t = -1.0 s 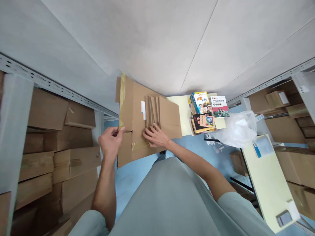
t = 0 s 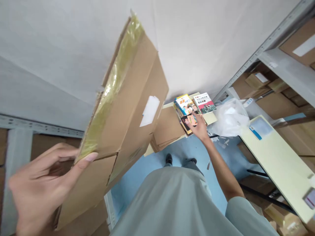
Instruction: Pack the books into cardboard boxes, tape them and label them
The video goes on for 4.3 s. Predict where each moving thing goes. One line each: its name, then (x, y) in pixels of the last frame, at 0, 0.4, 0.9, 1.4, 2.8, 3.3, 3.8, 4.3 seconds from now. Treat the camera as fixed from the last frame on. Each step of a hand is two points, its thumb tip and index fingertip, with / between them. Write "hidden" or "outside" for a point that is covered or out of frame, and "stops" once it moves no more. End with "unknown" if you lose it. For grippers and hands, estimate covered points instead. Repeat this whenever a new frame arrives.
brown cardboard box with white labels: (123, 125) (306, 125) outside outside outside outside outside outside
left hand: (92, 157)/(92, 154) (225, 132)/(236, 138) outside outside/(309, 120) unknown
right hand: (186, 121)/(190, 112) (313, 146)/outside outside outside outside unknown

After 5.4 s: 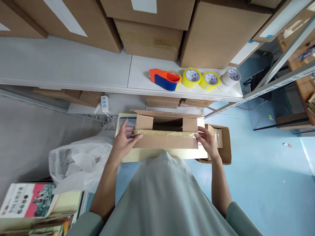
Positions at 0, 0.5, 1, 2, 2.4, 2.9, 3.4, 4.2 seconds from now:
orange and blue tape dispenser: (165, 79) (165, 79) (165, 79) (165, 79) (165, 79) (162, 78) (152, 98) (121, 138)
left hand: (143, 134)/(129, 119) (148, 131)/(146, 123) (145, 136)/(145, 129) (142, 134)/(141, 130) (143, 128)/(145, 125) (126, 112)/(136, 101) (102, 122)/(108, 112) (69, 160)/(86, 145)
right hand: (196, 135)/(197, 127) (197, 134)/(199, 122) (197, 133)/(197, 126) (193, 133)/(193, 129) (197, 123)/(195, 118) (163, 84)/(168, 76) (151, 105)/(158, 95) (129, 149)/(117, 134)

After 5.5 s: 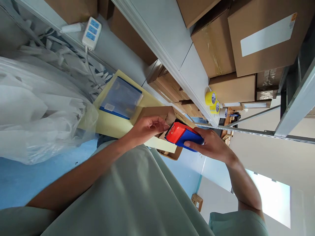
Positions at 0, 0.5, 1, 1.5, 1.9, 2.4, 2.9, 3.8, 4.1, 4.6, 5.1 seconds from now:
brown cardboard box with white labels: (157, 118) (163, 124) (164, 123) (166, 126) (169, 128) (175, 127) (175, 129) (175, 130) (175, 131) (175, 131) (177, 133)
orange and blue tape dispenser: (184, 136) (206, 134) (197, 126) (196, 128) (198, 129) (193, 133) (186, 133) (209, 149) (211, 149) (199, 146) (193, 141)
left hand: (173, 128)/(167, 130) (162, 118)/(156, 123) (162, 116)/(159, 119) (171, 130)/(175, 109) (169, 124)/(173, 118) (170, 125)/(174, 118) unknown
right hand: (182, 142)/(188, 139) (203, 138)/(213, 142) (194, 128)/(207, 135) (192, 129)/(206, 135) (194, 129)/(208, 137) (188, 132)/(196, 138) (183, 132)/(186, 135) (207, 149)/(207, 151) (210, 150)/(209, 151) (198, 146)/(199, 148) (192, 142)/(192, 144)

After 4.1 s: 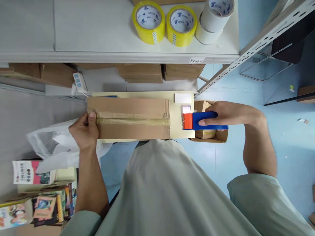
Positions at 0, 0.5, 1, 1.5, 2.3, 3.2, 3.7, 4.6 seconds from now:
brown cardboard box with white labels: (129, 119) (130, 120) (132, 120) (137, 121) (137, 121) (128, 124) (141, 113) (140, 119)
orange and blue tape dispenser: (203, 121) (189, 121) (183, 116) (144, 62) (94, 26) stops
right hand: (196, 124)/(211, 124) (186, 122)/(196, 123) (179, 120)/(187, 121) (142, 71)/(159, 67) (129, 77)/(144, 59) (160, 120)/(167, 129) (168, 134)/(172, 131) (172, 113)/(172, 113)

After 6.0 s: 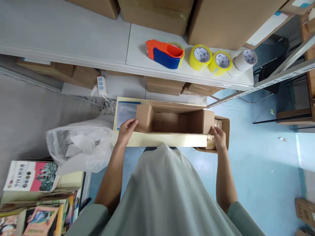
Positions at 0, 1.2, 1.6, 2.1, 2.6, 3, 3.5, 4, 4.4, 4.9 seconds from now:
blue book with translucent white wrapping: (127, 114) (129, 116) (124, 107) (159, 102) (181, 122) (195, 130) (191, 121) (188, 108) (185, 118) (206, 110)
left hand: (139, 120)/(137, 120) (122, 118)/(118, 116) (114, 108)/(109, 107) (130, 114)/(129, 110) (166, 126)/(165, 126) (180, 132)/(177, 127) (180, 130)/(180, 123) (172, 123)/(168, 113) (172, 117)/(168, 109) (167, 94)/(166, 99)
right hand: (211, 126)/(210, 130) (213, 139)/(215, 140) (210, 123)/(208, 123) (191, 119)/(185, 107) (207, 129)/(202, 120) (224, 139)/(221, 137) (213, 130)/(208, 127) (211, 112)/(212, 109) (207, 123)/(207, 124) (225, 123)/(230, 123)

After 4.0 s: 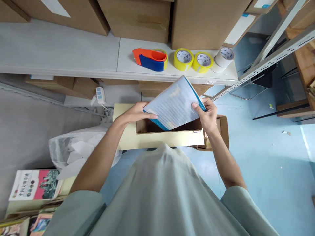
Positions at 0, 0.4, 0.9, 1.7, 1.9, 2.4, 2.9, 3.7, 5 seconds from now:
brown cardboard box with white labels: (167, 128) (167, 128) (167, 128) (163, 122) (166, 122) (167, 120) (169, 120) (168, 120) (162, 122)
blue book with translucent white wrapping: (175, 104) (173, 114) (189, 103) (172, 118) (169, 117) (164, 118) (165, 122) (165, 122) hidden
left hand: (159, 118)/(157, 111) (159, 113)/(156, 107) (151, 92)/(153, 97) (153, 137)/(152, 104) (152, 137)/(154, 106) (154, 134)/(152, 101) (153, 134)/(144, 103) (155, 137)/(143, 114) (139, 122)/(134, 120)
right hand: (192, 104)/(195, 102) (192, 115)/(194, 117) (205, 112)/(212, 113) (181, 119)/(187, 121) (178, 120)/(183, 121) (175, 120)/(177, 120) (200, 119)/(203, 111) (185, 135)/(186, 125) (186, 121)/(187, 120)

